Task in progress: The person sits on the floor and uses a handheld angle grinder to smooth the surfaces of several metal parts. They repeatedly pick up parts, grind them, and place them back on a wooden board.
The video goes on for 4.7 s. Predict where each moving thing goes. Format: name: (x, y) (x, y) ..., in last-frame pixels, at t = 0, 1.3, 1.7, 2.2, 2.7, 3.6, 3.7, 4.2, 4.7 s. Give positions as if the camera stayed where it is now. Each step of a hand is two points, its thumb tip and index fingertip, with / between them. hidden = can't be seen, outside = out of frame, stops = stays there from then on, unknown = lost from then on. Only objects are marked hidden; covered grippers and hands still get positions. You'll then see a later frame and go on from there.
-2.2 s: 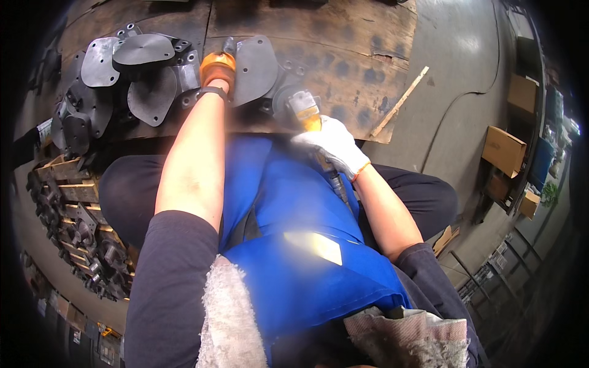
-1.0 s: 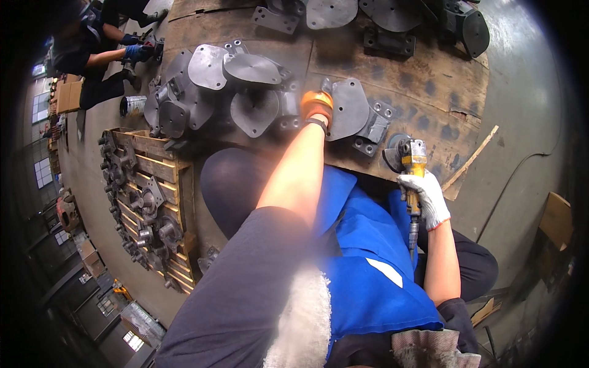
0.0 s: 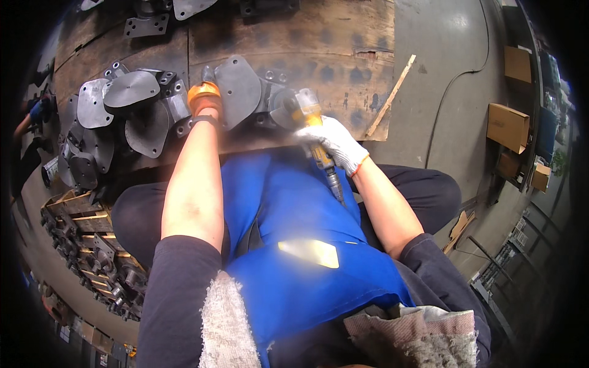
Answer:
yellow angle grinder: (312, 121) (306, 113) (310, 108) (306, 112) (307, 116) (311, 116) (316, 115) (313, 116) (309, 126)
right hand: (299, 135)/(302, 137) (294, 130)/(302, 133) (295, 124)/(302, 123) (295, 127)/(305, 132) (296, 132)/(308, 139) (299, 132)/(310, 133) (303, 130)/(313, 133) (299, 131)/(310, 137) (298, 144)/(307, 141)

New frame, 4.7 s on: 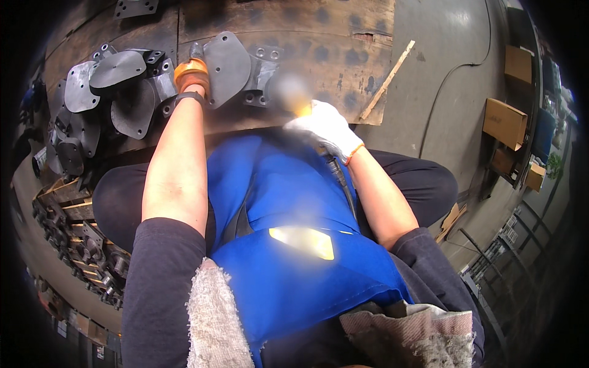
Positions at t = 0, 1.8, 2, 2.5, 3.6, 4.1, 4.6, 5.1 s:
yellow angle grinder: (301, 106) (301, 104) (295, 106) (302, 108) (303, 94) (303, 88) (297, 91) (305, 93)
right hand: (288, 124)/(298, 121) (289, 124)/(298, 116) (284, 127)/(294, 116) (289, 128)/(301, 121) (290, 111)/(301, 111) (289, 104)/(300, 105) (286, 110)/(298, 106) (293, 110)/(303, 107)

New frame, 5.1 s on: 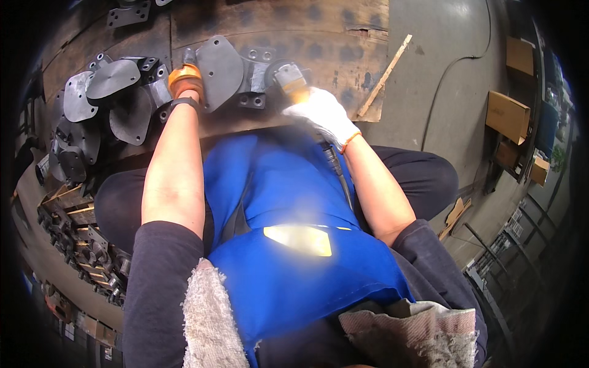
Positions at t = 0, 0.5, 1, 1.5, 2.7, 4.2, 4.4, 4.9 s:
yellow angle grinder: (298, 93) (290, 93) (296, 94) (302, 95) (299, 100) (292, 114) (287, 115) (297, 110)
left hand: (192, 49)/(181, 69) (197, 48)/(184, 67) (197, 48)/(185, 67) (193, 53)/(185, 68) (191, 48)/(183, 68) (196, 65)/(187, 70) (187, 52)/(181, 68) (183, 52)/(176, 72)
right hand: (287, 112)/(297, 108) (280, 112)/(290, 108) (284, 112)/(295, 110) (288, 113)/(299, 110) (285, 119)/(296, 113) (284, 135)/(296, 120) (280, 137)/(294, 123) (287, 132)/(299, 119)

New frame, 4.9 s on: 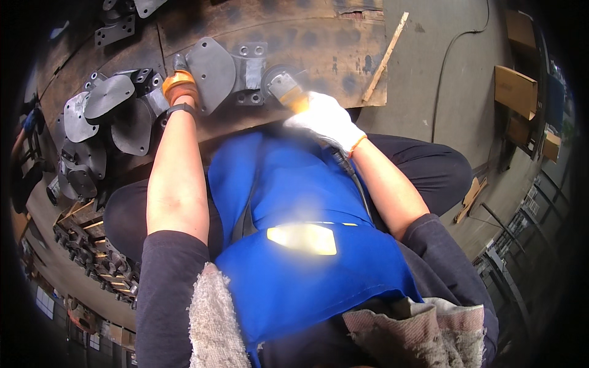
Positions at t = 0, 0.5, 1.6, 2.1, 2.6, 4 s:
yellow angle grinder: (296, 101) (294, 107) (286, 99) (292, 87) (287, 85) (357, 77)
left hand: (176, 58)/(173, 78) (186, 60)/(179, 76) (185, 68)/(181, 77) (184, 55)/(179, 76) (185, 62)/(176, 75) (178, 72)/(173, 66)
right hand: (288, 125)/(300, 110) (287, 130)/(300, 114) (282, 122)/(296, 108) (282, 107)/(293, 96) (277, 105)/(290, 101) (343, 93)/(341, 96)

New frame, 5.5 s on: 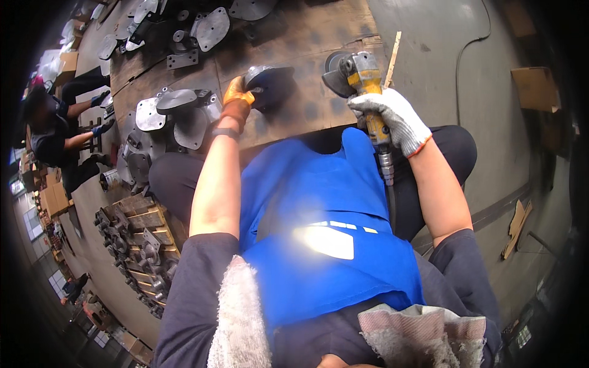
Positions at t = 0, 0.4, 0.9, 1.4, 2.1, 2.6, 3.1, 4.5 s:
yellow angle grinder: (368, 89) (363, 94) (359, 96) (363, 96) (355, 100) (350, 101) (343, 106) (310, 84)
gray cast metal bracket with oval plate: (267, 86) (281, 84) (278, 82) (282, 80) (282, 81) (280, 83) (284, 80) (270, 79)
left hand: (259, 90)/(250, 74) (256, 84)/(253, 87) (248, 67)/(254, 77) (257, 68)/(260, 74) (256, 68)/(259, 75) (256, 64)/(259, 67) (262, 64)/(263, 68) (248, 55)/(248, 69)
right hand: (356, 102)/(358, 106) (351, 104)/(356, 107) (350, 109)/(351, 110) (359, 108)/(351, 104) (347, 112)/(343, 112) (341, 111)/(338, 111) (339, 116)/(331, 118) (298, 99)/(310, 104)

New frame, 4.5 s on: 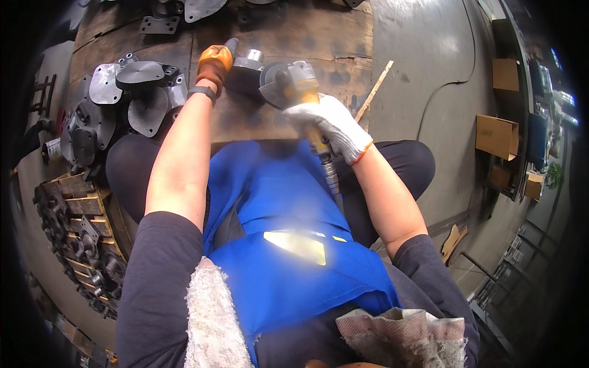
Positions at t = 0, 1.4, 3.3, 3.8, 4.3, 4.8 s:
yellow angle grinder: (305, 98) (290, 93) (303, 98) (301, 103) (306, 106) (296, 103)
gray cast metal bracket with oval plate: (247, 72) (245, 70) (245, 74) (242, 74) (239, 74) (235, 72)
left hand: (233, 39)/(227, 54) (230, 44)/(225, 55) (230, 49)/(225, 57) (225, 49)/(223, 55) (215, 59)/(219, 51) (215, 58)/(218, 52)
right hand: (289, 111)/(296, 117) (273, 116)/(281, 114) (285, 114)/(295, 121) (285, 118)/(293, 126) (290, 120)/(296, 128) (279, 122)/(289, 128)

